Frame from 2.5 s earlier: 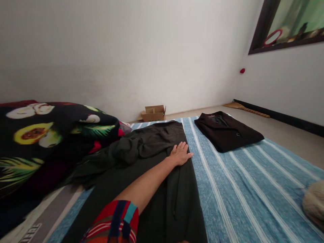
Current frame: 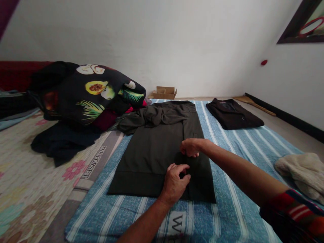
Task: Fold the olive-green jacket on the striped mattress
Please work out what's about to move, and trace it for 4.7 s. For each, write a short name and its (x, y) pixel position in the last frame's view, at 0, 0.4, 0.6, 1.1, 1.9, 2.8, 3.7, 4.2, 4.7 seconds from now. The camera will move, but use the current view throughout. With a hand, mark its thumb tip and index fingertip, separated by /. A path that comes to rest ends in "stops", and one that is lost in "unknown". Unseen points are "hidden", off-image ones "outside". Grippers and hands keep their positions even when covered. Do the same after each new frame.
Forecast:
left hand: (188, 176)/(190, 168) (182, 174)/(187, 173) (182, 174)/(187, 173) (197, 185)/(191, 167) (207, 170)/(197, 155) unknown
right hand: (183, 158)/(184, 157) (187, 153)/(183, 154) (186, 152)/(182, 153) (184, 147)/(179, 147) (179, 126)/(179, 125) (180, 124)/(184, 120) (192, 143)/(192, 139) (191, 163)/(191, 153) (190, 165)/(191, 153)

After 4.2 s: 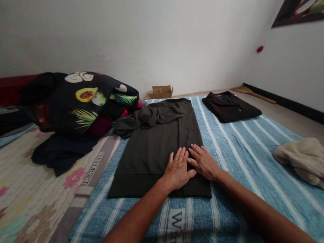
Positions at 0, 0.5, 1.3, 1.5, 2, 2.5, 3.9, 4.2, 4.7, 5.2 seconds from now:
olive-green jacket: (161, 137) (161, 137) (161, 137) (161, 137) (160, 135) (157, 129) (161, 132) (161, 131) (162, 134) (163, 137)
left hand: (196, 170)/(188, 153) (196, 189)/(186, 155) (167, 150)/(166, 142) (151, 131)/(148, 128) (146, 125)/(145, 126) (134, 112)/(134, 118) unknown
right hand: (188, 161)/(188, 150) (187, 162)/(188, 151) (176, 165)/(176, 154) (170, 144)/(171, 137) (165, 137)/(168, 130) (165, 137)/(168, 130) (165, 134)/(164, 128) (162, 140)/(161, 132) (165, 136)/(162, 132) (165, 135)/(163, 133)

